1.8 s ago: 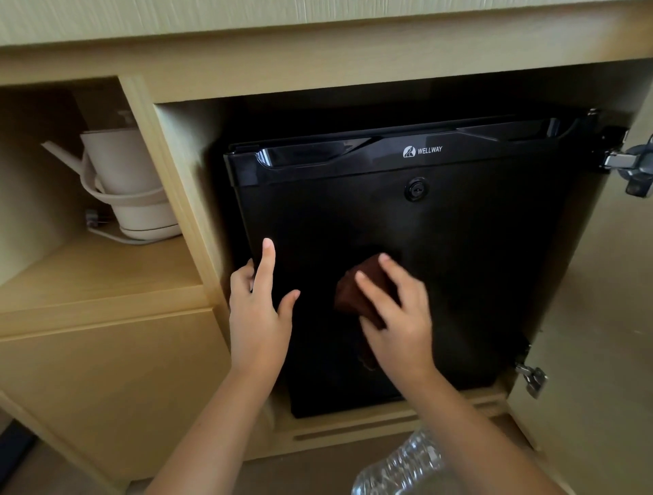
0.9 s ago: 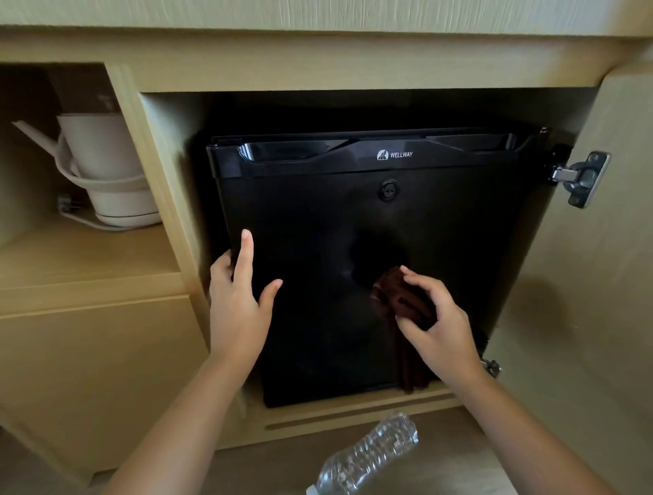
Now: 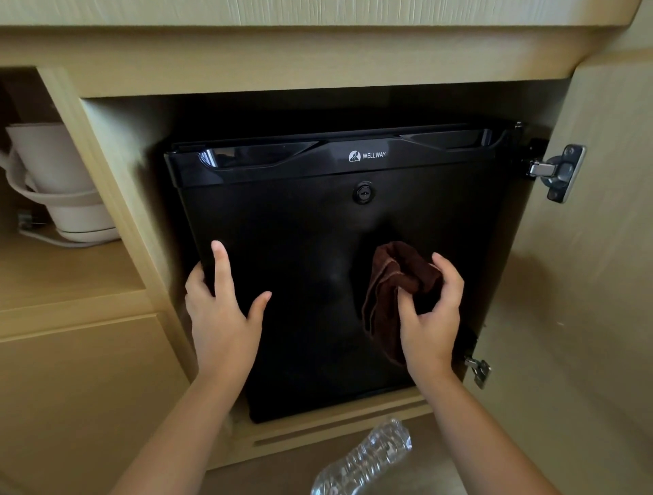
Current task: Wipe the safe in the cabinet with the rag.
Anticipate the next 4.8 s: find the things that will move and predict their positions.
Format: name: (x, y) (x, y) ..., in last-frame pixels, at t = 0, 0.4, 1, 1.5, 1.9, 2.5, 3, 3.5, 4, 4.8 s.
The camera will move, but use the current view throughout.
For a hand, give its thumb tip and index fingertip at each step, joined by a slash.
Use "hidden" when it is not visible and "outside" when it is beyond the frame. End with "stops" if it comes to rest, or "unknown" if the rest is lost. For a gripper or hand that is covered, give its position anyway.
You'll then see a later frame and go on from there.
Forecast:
dark brown rag: (394, 294) (391, 291) (370, 300) (365, 265) (424, 239) (340, 212) (316, 190) (430, 201) (404, 212) (352, 217)
left hand: (266, 288)/(212, 237) (267, 287)/(211, 239) (268, 290)/(212, 236) (266, 287)/(213, 235) (265, 286)/(212, 235) (254, 289)/(211, 236) (245, 296)/(185, 235) (250, 297)/(192, 238) (264, 294)/(198, 238) (279, 290)/(200, 239)
right hand: (401, 281)/(430, 251) (396, 286)/(391, 264) (360, 304)/(367, 277) (328, 274)/(354, 247) (422, 228)/(433, 206) (332, 211)/(335, 181) (313, 189)/(309, 160) (427, 197)/(429, 168) (405, 207)/(411, 175) (351, 203)/(356, 173)

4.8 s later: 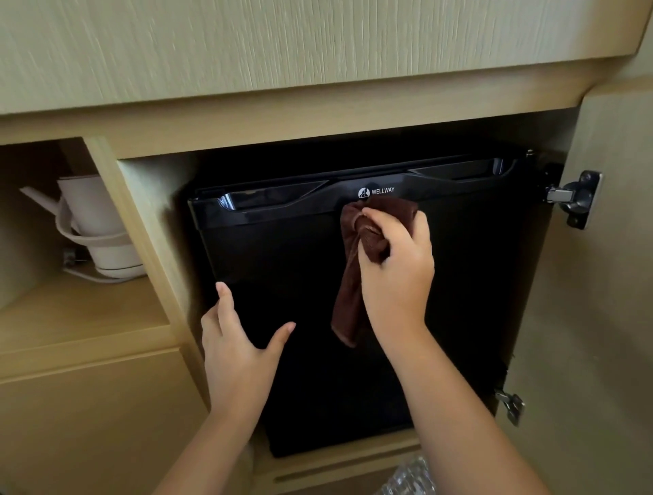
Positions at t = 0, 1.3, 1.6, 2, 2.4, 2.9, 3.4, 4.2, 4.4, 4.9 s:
dark brown rag: (364, 250) (500, 272) (380, 317) (482, 312) (352, 367) (451, 352) (458, 361) (317, 398) (353, 399) (320, 411)
left hand: (295, 323)/(220, 275) (294, 316)/(220, 279) (302, 319)/(221, 278) (301, 317)/(220, 279) (302, 318)/(220, 281) (300, 318)/(223, 281) (301, 315)/(221, 280) (280, 361)/(236, 313) (283, 365)/(237, 318) (291, 367)/(244, 318)
right hand: (363, 237)/(366, 208) (508, 261)/(516, 237) (376, 312)/(375, 285) (479, 305)/(484, 280) (352, 363)/(346, 334) (451, 349)/(452, 319) (456, 355)/(456, 328) (316, 394)/(319, 366) (357, 391)/(358, 362) (321, 405)/(324, 376)

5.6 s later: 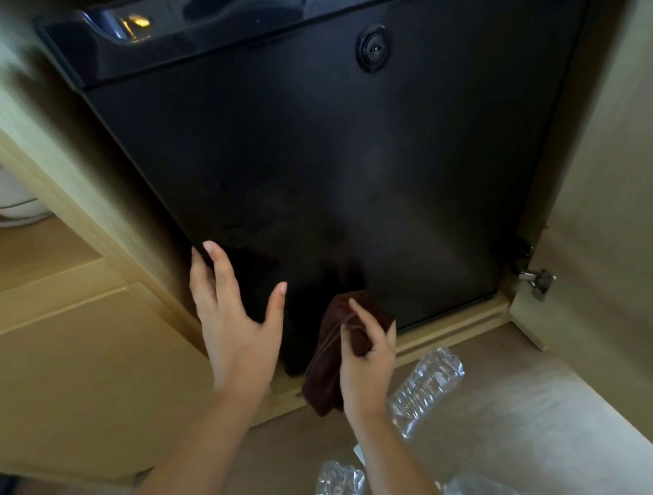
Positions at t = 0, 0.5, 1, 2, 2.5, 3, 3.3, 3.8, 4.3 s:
dark brown rag: (337, 345) (351, 340) (338, 345) (284, 216) (280, 246) (333, 290) (333, 260) (502, 234) (358, 294)
left hand: (284, 282)/(202, 233) (278, 285)/(206, 236) (277, 292)/(204, 239) (276, 281)/(198, 233) (262, 283)/(198, 229) (282, 273)/(204, 228) (297, 272)/(209, 230) (297, 266)/(210, 231) (299, 264)/(212, 230)
right hand: (342, 325)/(342, 299) (359, 319)/(368, 297) (351, 322)/(360, 303) (278, 212)/(267, 172) (277, 248)/(264, 209) (323, 296)/(319, 261) (330, 257)/(324, 222) (508, 220)/(519, 190) (351, 294)/(346, 260)

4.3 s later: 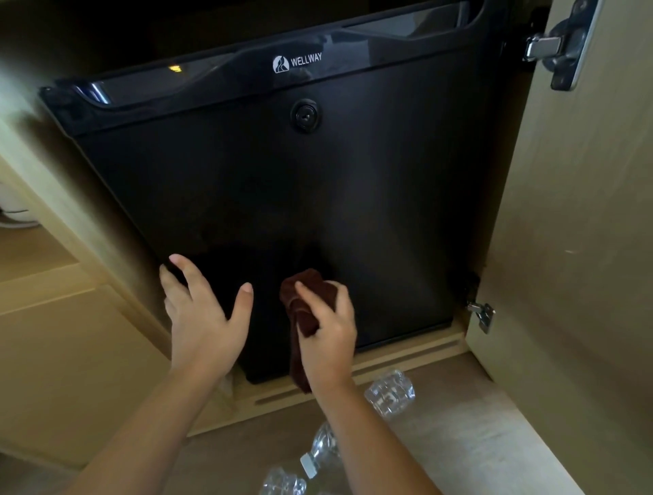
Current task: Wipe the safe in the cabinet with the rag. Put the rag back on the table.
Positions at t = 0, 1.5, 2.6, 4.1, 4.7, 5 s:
dark brown rag: (303, 311) (305, 305) (401, 324) (43, 268) hidden hidden
left hand: (246, 281)/(175, 246) (241, 289)/(176, 247) (260, 283)/(180, 248) outside unknown
right hand: (298, 311)/(294, 280) (306, 297)/(305, 267) (408, 309)/(417, 290) (130, 232)/(109, 136) unknown

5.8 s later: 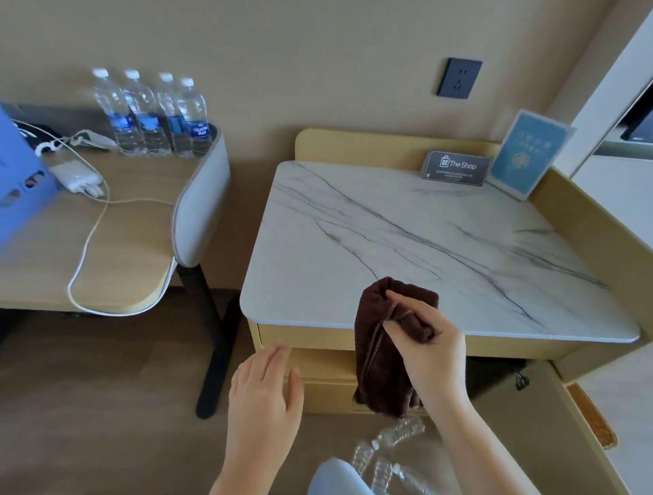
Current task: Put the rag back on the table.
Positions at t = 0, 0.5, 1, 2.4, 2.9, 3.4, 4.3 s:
dark brown rag: (388, 342) (362, 226) (352, 222) (326, 193) (325, 166) stops
left hand: (294, 371)/(290, 354) (303, 245)/(302, 236) (297, 216)/(298, 213) (310, 213)/(310, 196) (309, 180)/(310, 167) (306, 186)/(303, 174) (279, 275)/(279, 265)
right hand: (382, 319)/(384, 296) (361, 213)/(360, 193) (333, 239)/(323, 220) (345, 215)/(340, 200) (341, 181)/(338, 170) (338, 190)/(342, 175) (335, 286)/(340, 277)

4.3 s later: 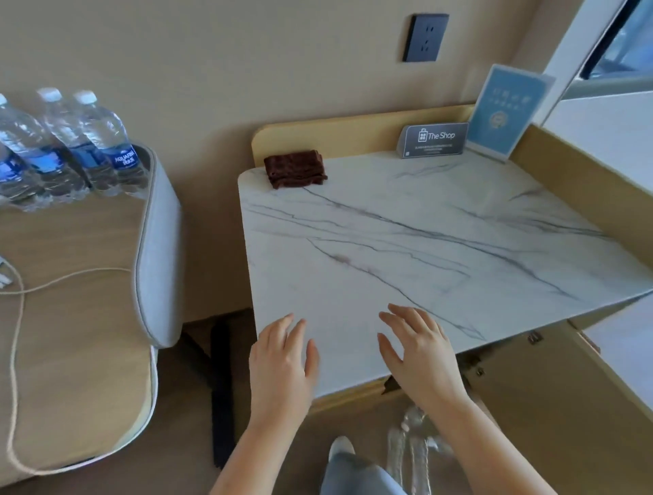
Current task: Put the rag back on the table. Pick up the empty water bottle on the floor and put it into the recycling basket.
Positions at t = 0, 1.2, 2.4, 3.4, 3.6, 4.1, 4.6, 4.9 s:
empty clear plastic bottle: (395, 456) (395, 456) (395, 456) (400, 470) (399, 471) (398, 461) (418, 443) (438, 447)
empty clear plastic bottle: (419, 466) (419, 466) (419, 466) (421, 480) (420, 482) (422, 466) (458, 448) (489, 452)
left hand: (311, 343)/(303, 326) outside (394, 471)/(385, 458) (406, 482)/(392, 462) (404, 483)/(391, 464) (404, 473)/(393, 458) (424, 460)/(413, 443) (449, 464)/(434, 448)
right hand: (382, 336)/(381, 319) outside (427, 472)/(429, 454) (418, 491)/(426, 466) (418, 493)/(425, 467) (420, 481)/(429, 457) (455, 463)/(468, 444) (486, 471)/(501, 454)

